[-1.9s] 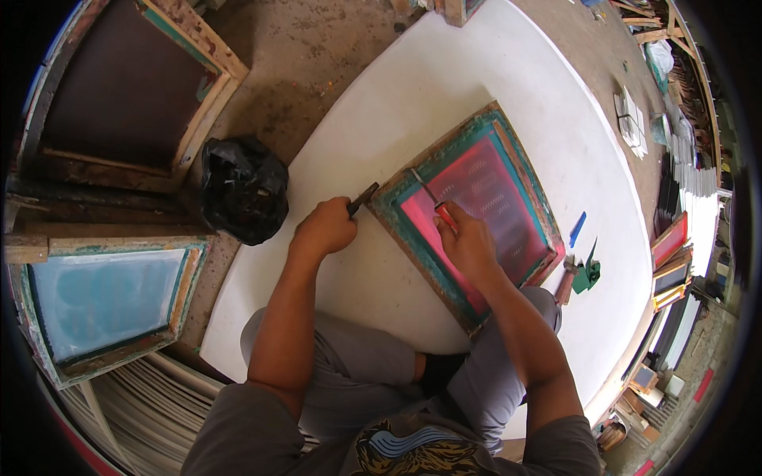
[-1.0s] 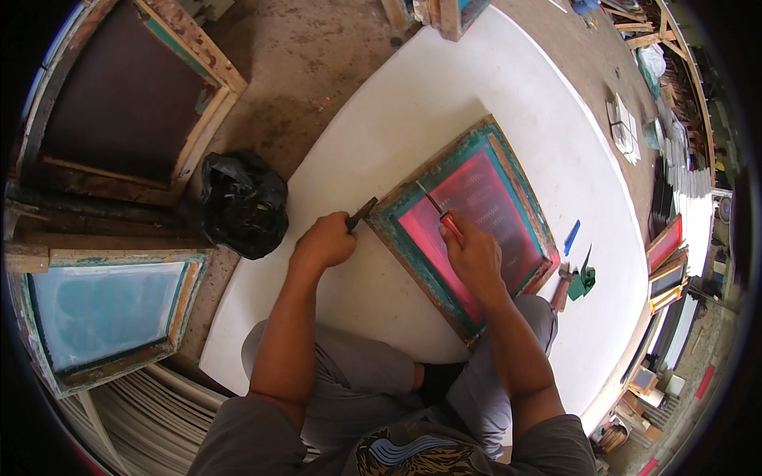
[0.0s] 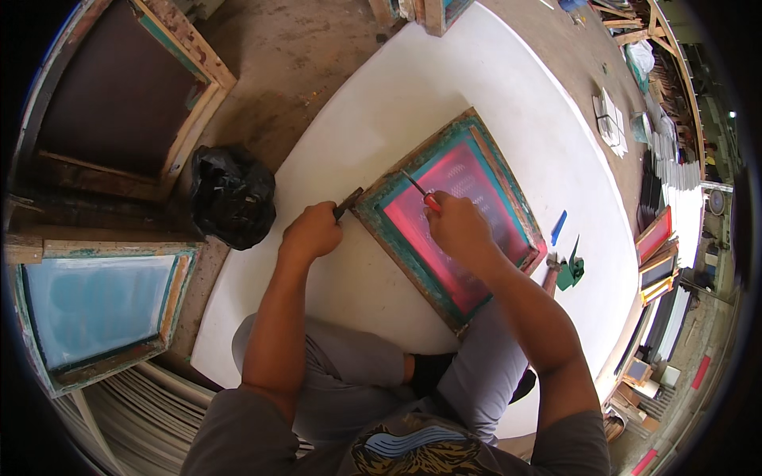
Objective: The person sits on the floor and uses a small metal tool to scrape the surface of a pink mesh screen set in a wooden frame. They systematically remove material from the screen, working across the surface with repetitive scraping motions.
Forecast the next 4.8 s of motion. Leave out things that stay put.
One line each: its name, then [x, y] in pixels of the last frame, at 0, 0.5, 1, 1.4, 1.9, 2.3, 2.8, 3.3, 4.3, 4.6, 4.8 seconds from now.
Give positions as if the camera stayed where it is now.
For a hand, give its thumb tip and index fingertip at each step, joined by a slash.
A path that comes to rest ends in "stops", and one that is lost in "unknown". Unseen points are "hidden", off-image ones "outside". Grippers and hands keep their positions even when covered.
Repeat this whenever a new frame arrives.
right hand: [435, 207]/[437, 202] [428, 217]/[430, 210] [422, 215]/[428, 202] [432, 210]/[439, 199] [437, 206]/[442, 198] [436, 209]/[443, 204] [427, 210]/[428, 207] [442, 204]/[445, 191] stops

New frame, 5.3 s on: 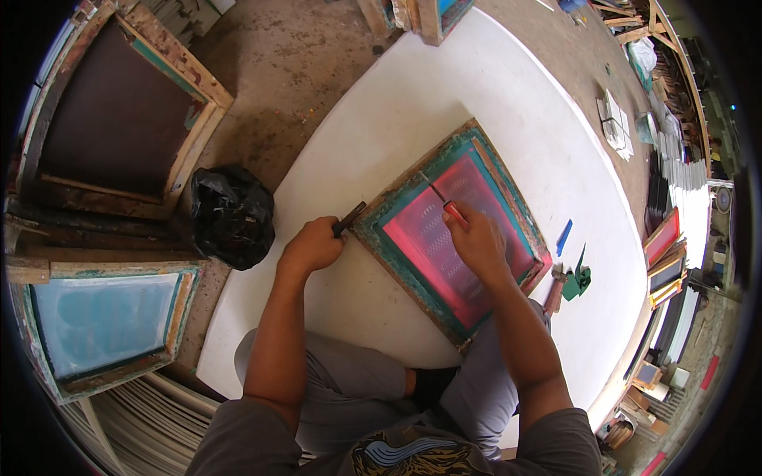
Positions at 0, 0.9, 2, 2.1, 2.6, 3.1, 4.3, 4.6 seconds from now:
right hand: [447, 216]/[451, 205] [451, 216]/[457, 209] [438, 216]/[434, 221] [441, 212]/[430, 222] [451, 208]/[454, 202] [447, 203]/[457, 207] [453, 201]/[460, 207] [446, 200]/[451, 206]

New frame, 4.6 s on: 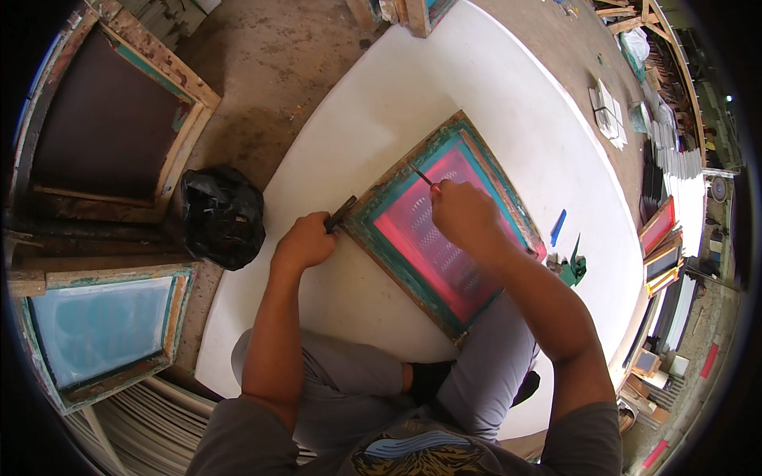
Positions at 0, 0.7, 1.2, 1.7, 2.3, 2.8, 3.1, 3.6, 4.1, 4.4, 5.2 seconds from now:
red-handled screwdriver: [436, 189] [433, 201] [446, 190] [442, 190] [440, 194] [443, 193] [451, 188] [450, 185] [445, 179] [445, 185] [443, 189]
right hand: [437, 193]/[443, 199] [432, 206]/[433, 214] [447, 196]/[450, 191] [444, 193]/[447, 196] [439, 199]/[445, 199] [448, 193]/[444, 194] [450, 192]/[453, 186] [451, 190]/[453, 189] [449, 183]/[455, 192] [447, 188]/[451, 192] [448, 187]/[441, 198]

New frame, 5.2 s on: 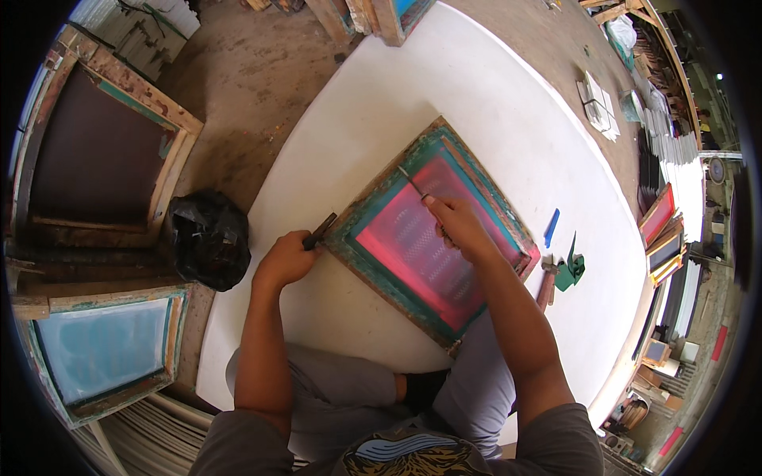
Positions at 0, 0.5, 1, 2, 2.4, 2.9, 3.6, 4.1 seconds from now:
right hand: [430, 197]/[425, 208] [433, 200]/[435, 194] [432, 197]/[438, 198] [430, 199]/[432, 198] [427, 193]/[433, 202] [426, 193]/[431, 200] [428, 198]/[428, 203] [433, 190]/[439, 191]

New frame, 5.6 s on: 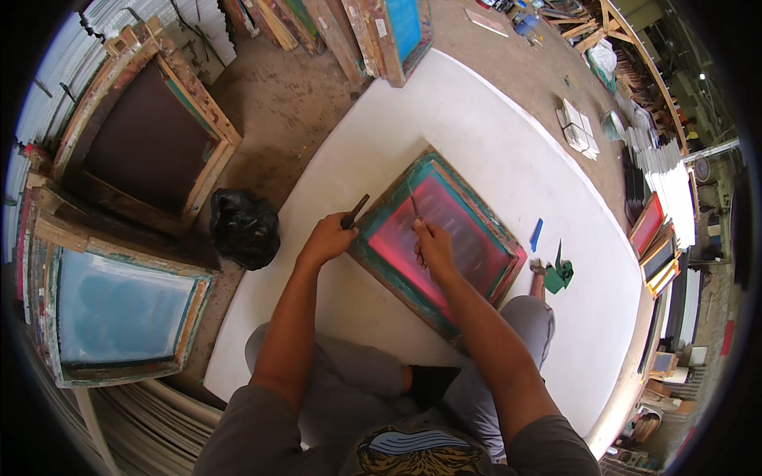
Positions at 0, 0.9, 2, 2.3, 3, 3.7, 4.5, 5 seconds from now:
red-handled screwdriver: [418, 220] [425, 240] [428, 243] [426, 242] [425, 243] [424, 248] [427, 241] [427, 240]
dark metal pliers: [354, 213] [374, 237] [374, 242] stops
wooden frame with pink mesh screen: [437, 242] [433, 264] stops
left hand: [357, 232]/[353, 224] [377, 238]/[365, 247] [376, 245]/[363, 258] stops
right hand: [418, 219]/[410, 229] [426, 246]/[430, 242] [430, 249]/[435, 244] [426, 246]/[435, 246] [425, 249]/[436, 248] [425, 249]/[428, 252] [426, 244]/[433, 245] [427, 244]/[436, 246]

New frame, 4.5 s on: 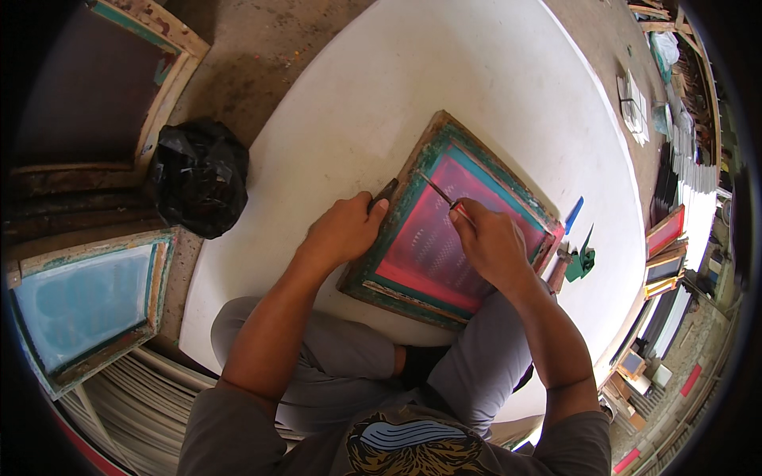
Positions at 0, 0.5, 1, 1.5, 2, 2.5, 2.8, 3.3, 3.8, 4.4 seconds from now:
right hand: [456, 213]/[462, 212] [457, 213]/[466, 215] [451, 216]/[464, 213] [449, 212]/[456, 215] [450, 211]/[441, 221] [460, 206]/[464, 197] [462, 204]/[467, 194] [462, 205]/[468, 199] stops

